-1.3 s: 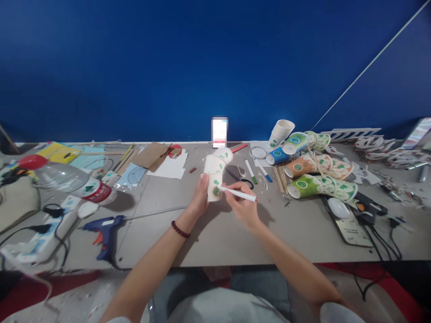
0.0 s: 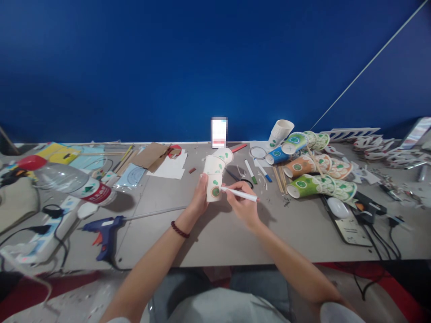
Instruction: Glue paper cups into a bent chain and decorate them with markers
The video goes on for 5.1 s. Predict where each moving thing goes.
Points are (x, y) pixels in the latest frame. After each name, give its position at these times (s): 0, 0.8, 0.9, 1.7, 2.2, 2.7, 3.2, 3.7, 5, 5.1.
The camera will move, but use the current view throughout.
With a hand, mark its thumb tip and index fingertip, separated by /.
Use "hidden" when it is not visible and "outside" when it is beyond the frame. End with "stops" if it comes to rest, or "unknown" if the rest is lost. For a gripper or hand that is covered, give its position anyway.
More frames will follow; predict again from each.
chain of white paper cups with green print: (215, 171) (215, 171) (215, 171) (214, 171) (214, 171) (214, 171) (212, 170) (204, 167) (209, 169) (209, 169)
white marker with red tip: (239, 194) (240, 194) (240, 194) (239, 194) (239, 194) (239, 195) (255, 188) (229, 146) (239, 194) (238, 194)
left hand: (205, 172)/(217, 176) (204, 171)/(219, 176) (204, 171)/(219, 176) (203, 171)/(219, 176) (203, 171)/(219, 176) (203, 171)/(219, 175) (200, 169)/(214, 170) (192, 167)/(205, 166) (194, 170)/(211, 169) (195, 170)/(211, 169)
right hand: (227, 191)/(229, 192) (228, 191)/(230, 192) (228, 191)/(230, 192) (228, 192)/(231, 193) (228, 193)/(231, 193) (228, 193)/(231, 194) (244, 182)/(246, 184) (228, 151)/(222, 144) (229, 193)/(228, 192) (228, 194)/(227, 192)

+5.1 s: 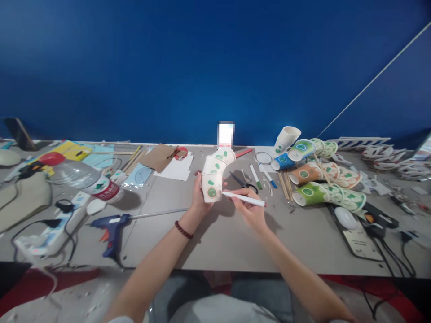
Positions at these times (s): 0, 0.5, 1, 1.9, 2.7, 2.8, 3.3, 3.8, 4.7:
left hand: (201, 172)/(217, 172) (204, 173)/(221, 175) (204, 173)/(221, 176) (205, 173)/(222, 176) (211, 174)/(224, 179) (212, 174)/(225, 179) stops

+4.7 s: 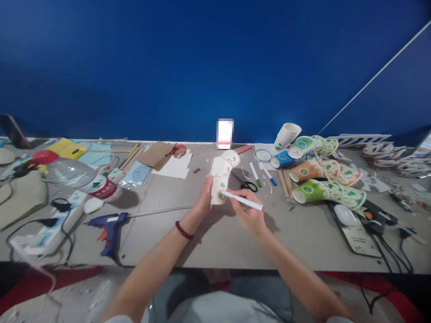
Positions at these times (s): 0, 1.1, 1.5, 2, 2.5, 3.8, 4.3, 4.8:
chain of white paper cups with green print: (221, 174) (221, 174) (221, 174) (221, 174) (221, 174) (227, 181) stops
left hand: (211, 172)/(226, 179) (212, 173)/(223, 176) (212, 173)/(222, 176) (212, 172)/(223, 176) (211, 173)/(224, 177) (218, 178)/(229, 183) stops

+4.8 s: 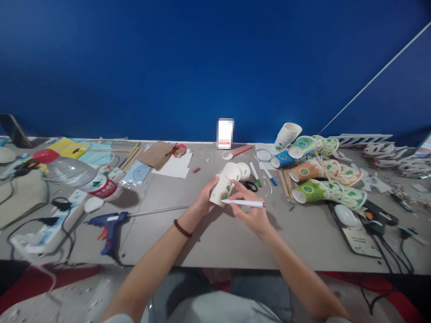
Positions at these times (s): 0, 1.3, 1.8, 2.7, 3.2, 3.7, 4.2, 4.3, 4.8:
chain of white paper cups with green print: (227, 180) (227, 180) (227, 180) (227, 180) (227, 180) (226, 177) (221, 173) (221, 172) (218, 170)
white marker with red tip: (242, 202) (243, 203) (244, 204) (243, 203) (243, 203) (255, 197) (250, 200) (248, 200) (244, 202)
left hand: (219, 177)/(229, 183) (220, 177)/(229, 182) (219, 177)/(228, 181) (219, 177)/(229, 181) (219, 177)/(229, 182) (213, 173)/(229, 181) (210, 172)/(226, 176) (208, 172)/(225, 175) (203, 170)/(221, 173)
right hand: (232, 204)/(229, 203) (233, 203)/(230, 203) (233, 204)/(230, 203) (233, 205)/(230, 204) (233, 204)/(230, 203) (244, 194)/(242, 192) (239, 198)/(238, 195) (237, 199)/(237, 195) (233, 200)/(232, 198)

